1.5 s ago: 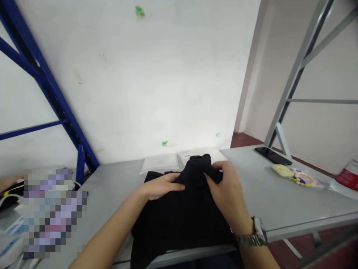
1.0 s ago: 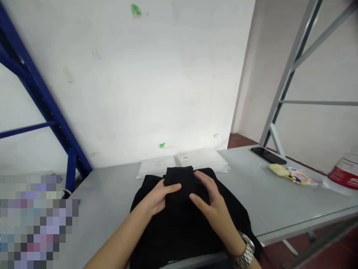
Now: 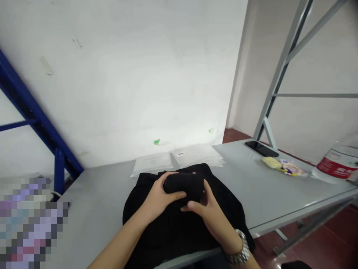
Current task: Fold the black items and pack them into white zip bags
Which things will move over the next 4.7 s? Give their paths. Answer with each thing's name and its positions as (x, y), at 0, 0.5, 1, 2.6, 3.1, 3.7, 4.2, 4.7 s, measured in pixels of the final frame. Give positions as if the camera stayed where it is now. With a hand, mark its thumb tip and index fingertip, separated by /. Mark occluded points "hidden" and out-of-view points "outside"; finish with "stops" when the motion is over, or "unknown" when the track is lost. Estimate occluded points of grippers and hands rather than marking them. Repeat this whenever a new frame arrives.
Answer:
black fabric garment: (185, 185) (183, 195) (183, 194) (155, 162) stops
black fabric garment: hidden hidden hidden (177, 208) (177, 208) (183, 204) (182, 191) (185, 199)
white zip bag: (153, 163) (155, 163) (173, 168) (158, 157) (155, 159) stops
left hand: (185, 194)/(182, 174) (149, 170)/(149, 170) (160, 176)/(164, 177) (147, 171)/(151, 166) (147, 193)/(147, 184) (136, 215)/(139, 219) (157, 180)/(155, 177) (159, 210)/(158, 204)
right hand: (191, 196)/(192, 178) (186, 200)/(188, 194) (187, 201)/(189, 195) unknown

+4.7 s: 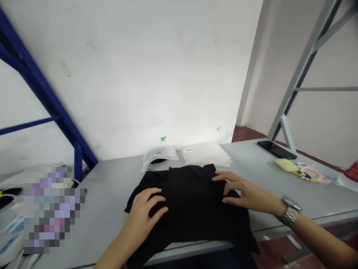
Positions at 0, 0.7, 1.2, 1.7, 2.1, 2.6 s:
black fabric garment: (187, 194) (183, 189) (185, 188) (163, 181) (167, 189) (181, 182)
left hand: (161, 202)/(161, 196) (144, 190)/(143, 187) (159, 188)/(158, 182) (179, 187)/(177, 183) (155, 194)/(158, 186) (177, 198)/(172, 183)
right hand: (223, 194)/(226, 197) (218, 186)/(219, 184) (217, 181)/(216, 176) (174, 181)/(170, 159) (168, 198)/(162, 192) (180, 198)/(177, 192)

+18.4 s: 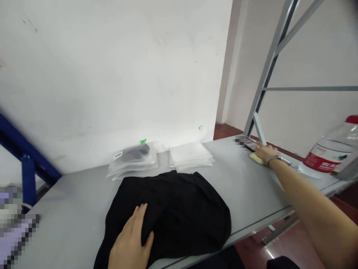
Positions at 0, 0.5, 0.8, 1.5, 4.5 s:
black fabric garment: (154, 213) (196, 168) (222, 172) (206, 165) hidden
left hand: (144, 228)/(144, 206) (192, 160)/(191, 159) (188, 161)/(185, 159) (184, 167)/(191, 162) outside/(149, 231)
right hand: (256, 143)/(256, 139) (203, 171)/(189, 165) (220, 172)/(218, 165) (209, 167)/(204, 162) unknown

